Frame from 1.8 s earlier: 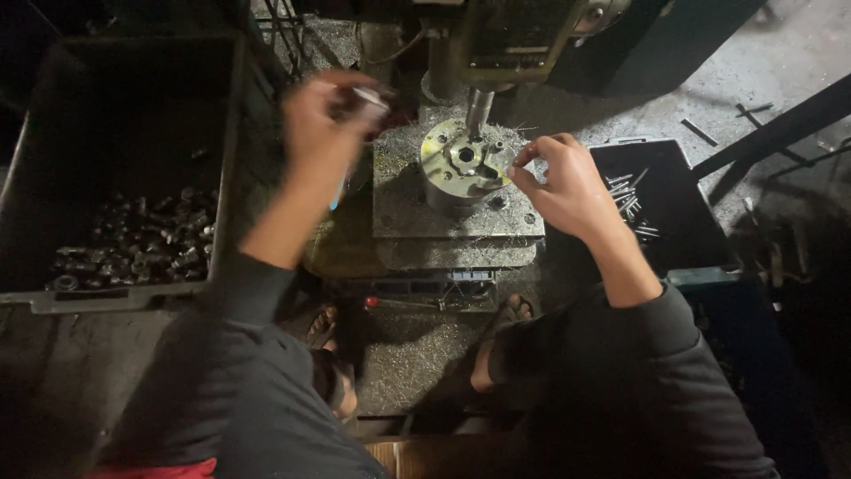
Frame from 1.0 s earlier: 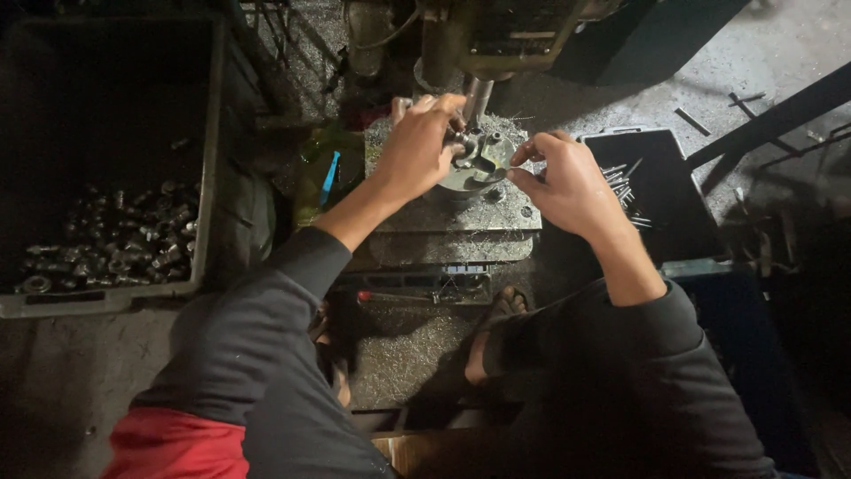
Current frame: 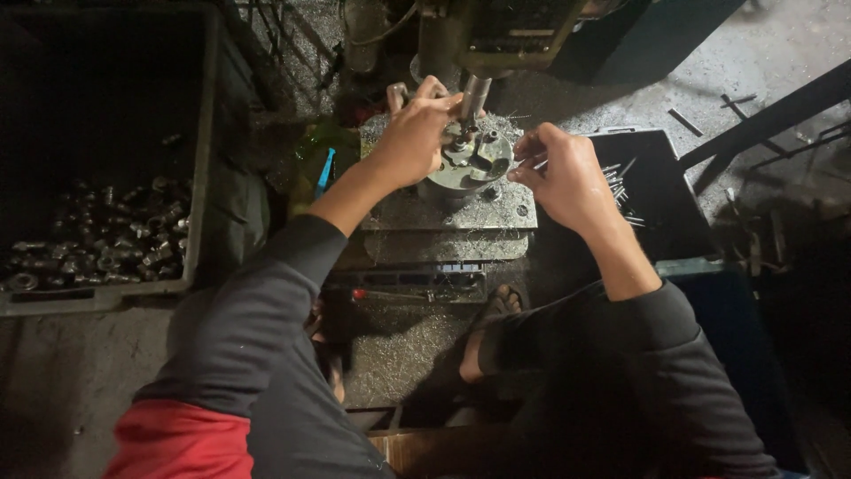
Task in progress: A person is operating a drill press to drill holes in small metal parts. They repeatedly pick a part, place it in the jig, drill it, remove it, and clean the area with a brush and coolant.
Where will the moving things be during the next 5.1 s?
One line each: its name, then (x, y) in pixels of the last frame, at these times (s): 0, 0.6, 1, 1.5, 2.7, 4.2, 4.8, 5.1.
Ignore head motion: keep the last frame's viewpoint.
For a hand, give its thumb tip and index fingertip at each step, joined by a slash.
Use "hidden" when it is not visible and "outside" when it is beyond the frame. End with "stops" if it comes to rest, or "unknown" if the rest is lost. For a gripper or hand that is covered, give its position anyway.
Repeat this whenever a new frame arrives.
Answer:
blue toothbrush: (326, 172) (326, 172) (317, 173) (308, 174) (294, 167) (427, 173) (332, 138) (319, 154)
drill press feed lever: hidden hidden hidden hidden hidden outside (659, 64) (639, 76)
steel jig swing plate: (492, 157) (479, 164) (459, 158) (447, 152) (456, 158) stops
left hand: (441, 143)/(462, 118) (419, 133)/(451, 96) (335, 124)/(344, 107) (329, 190)/(282, 163) (299, 208)/(291, 175) (415, 216)/(425, 186) (322, 192)/(319, 145) (321, 192)/(290, 147)
right hand: (508, 175)/(520, 158) (485, 177)/(512, 132) (446, 165)/(491, 145) (435, 160)/(477, 129) (484, 145)/(504, 127) outside (768, 166)/(731, 133) (745, 144)/(683, 166)

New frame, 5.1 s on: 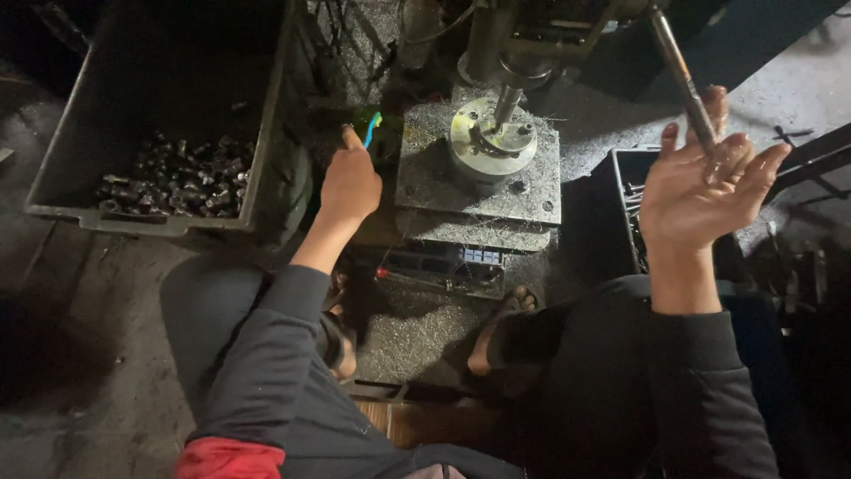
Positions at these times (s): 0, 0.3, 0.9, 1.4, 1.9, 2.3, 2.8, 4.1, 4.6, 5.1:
blue toothbrush: (371, 132) (369, 141) (367, 164) stops
drill press feed lever: (683, 82) (671, 87) (647, 85) (647, 85) (647, 85) (647, 85) (647, 85) hidden hidden hidden
small metal fitting: hidden hidden hidden hidden hidden hidden hidden hidden (210, 66) (319, 113)
left hand: (366, 170)/(344, 125) (365, 173)/(344, 126) (368, 97)/(352, 70) (390, 111)/(368, 77) (395, 123)/(371, 85) (398, 129)/(373, 89) (218, 80)/(201, 65) (219, 138)/(222, 123) (236, 66)/(211, 37) (317, 94)/(328, 73)
right hand: (781, 156)/(717, 172) (794, 162)/(745, 152) (650, 192)/(668, 202) (611, 193)/(621, 203) (592, 194)/(606, 201) (582, 203)/(600, 207) (531, 224)/(530, 214) (519, 231)/(520, 227) (545, 158)/(552, 101) (543, 159)/(561, 99)

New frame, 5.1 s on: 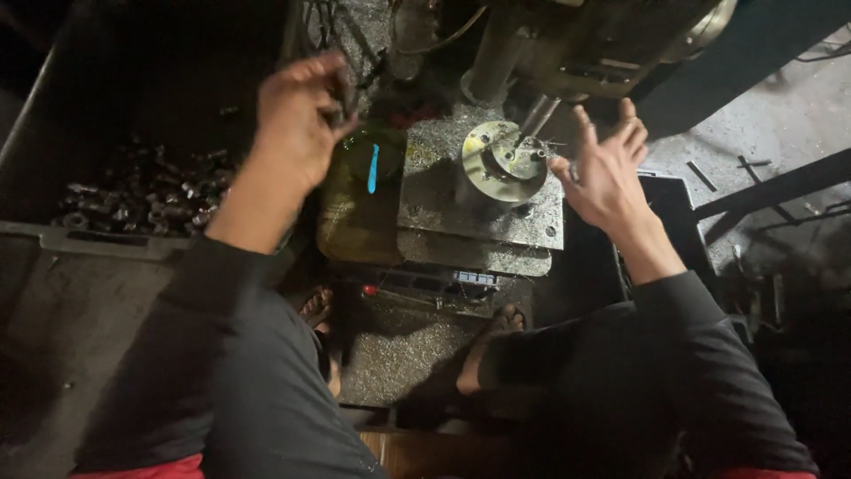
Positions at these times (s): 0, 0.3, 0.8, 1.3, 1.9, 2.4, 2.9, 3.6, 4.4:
steel jig swing plate: (519, 157) (523, 162) (521, 154) (518, 162) (532, 174) (539, 176) (539, 176) (531, 171) (545, 184)
small metal fitting: (332, 106) (422, 138) hidden hidden hidden hidden (424, 118) (425, 133) (512, 165)
left hand: (331, 87)/(345, 67) (424, 154)/(448, 127) (456, 165)/(479, 142) (469, 160)/(499, 113) (501, 163)/(504, 147) (493, 166)/(486, 154) (418, 138)/(444, 108) (437, 151)/(448, 120) (497, 164)/(515, 118)
right hand: (548, 164)/(563, 109) (528, 224)/(519, 179) (537, 199)/(544, 154) (530, 229)/(530, 208) (510, 228)/(528, 215) (515, 239)/(513, 228) (751, 270)/(748, 268) (512, 240)/(503, 175) (600, 174)/(616, 144)

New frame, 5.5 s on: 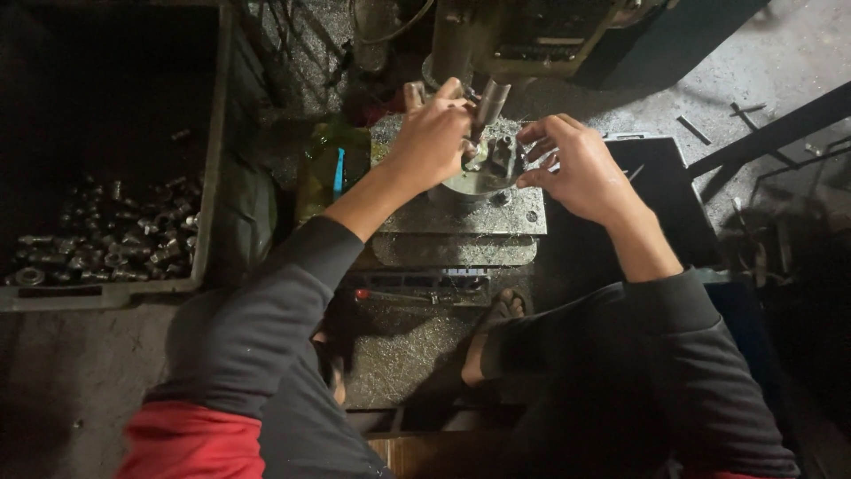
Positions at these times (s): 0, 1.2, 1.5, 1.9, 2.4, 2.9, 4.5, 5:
blue toothbrush: (339, 170) hidden hidden hidden (324, 157) (314, 153) (402, 154) (443, 173)
steel jig swing plate: (501, 162) (476, 158) (470, 153) (468, 153) (464, 142) stops
left hand: (455, 149)/(462, 144) (378, 103)/(380, 77) (357, 117)/(355, 94) (334, 149)/(313, 132) (336, 186)/(309, 161) (321, 193)/(312, 167) (391, 200)/(396, 160) (437, 208)/(442, 165)
right hand: (519, 184)/(523, 141) (444, 162)/(490, 128) (439, 161)/(488, 114) (448, 163)/(487, 105) (465, 137)/(511, 91) (487, 127)/(522, 92) unknown

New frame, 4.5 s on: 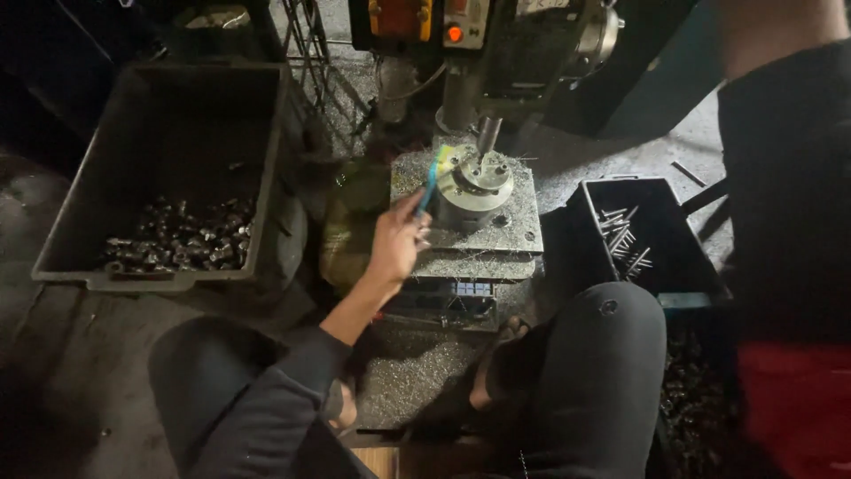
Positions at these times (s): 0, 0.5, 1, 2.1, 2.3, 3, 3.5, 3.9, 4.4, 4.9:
blue toothbrush: (429, 184) (465, 198) (426, 172) (364, 183) (362, 186) (357, 196) stops
drill press feed lever: hidden hidden (626, 104) (552, 121) stops
left hand: (418, 222)/(423, 190) (458, 228)/(462, 194) (414, 220)/(420, 171) (377, 195)/(339, 165) (387, 165)/(363, 147) (412, 161)/(404, 140) (423, 170)/(412, 150) (426, 172)/(414, 155) (426, 171)/(416, 158) (433, 180)/(415, 164)

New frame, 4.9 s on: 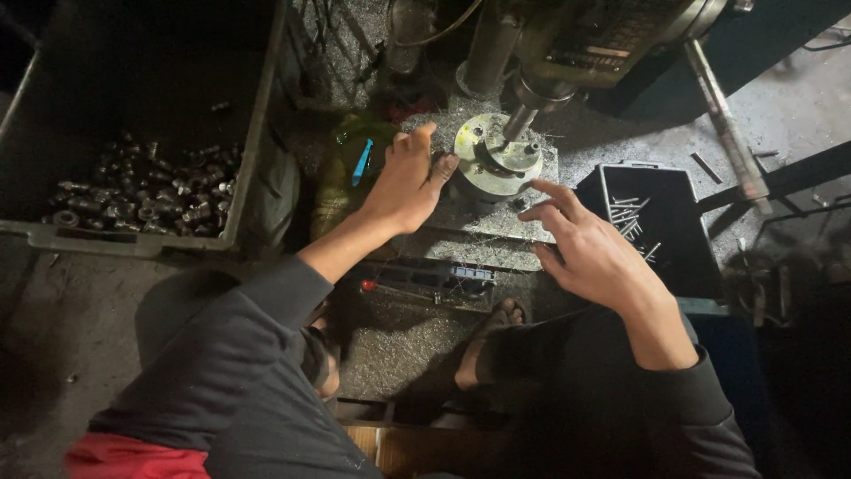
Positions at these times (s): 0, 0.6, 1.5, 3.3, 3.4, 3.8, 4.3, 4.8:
small metal fitting: hidden hidden hidden hidden hidden hidden (432, 99) (499, 130)
left hand: (455, 154)/(434, 130) (459, 168)/(435, 137) (461, 168)/(487, 116) (214, 81)/(221, 82) (222, 77)/(231, 78) (224, 59)/(205, 39) (437, 117)/(437, 56) (492, 139)/(511, 74)
right hand: (538, 252)/(530, 223) (536, 252)/(542, 191) (555, 181)/(586, 146) unknown

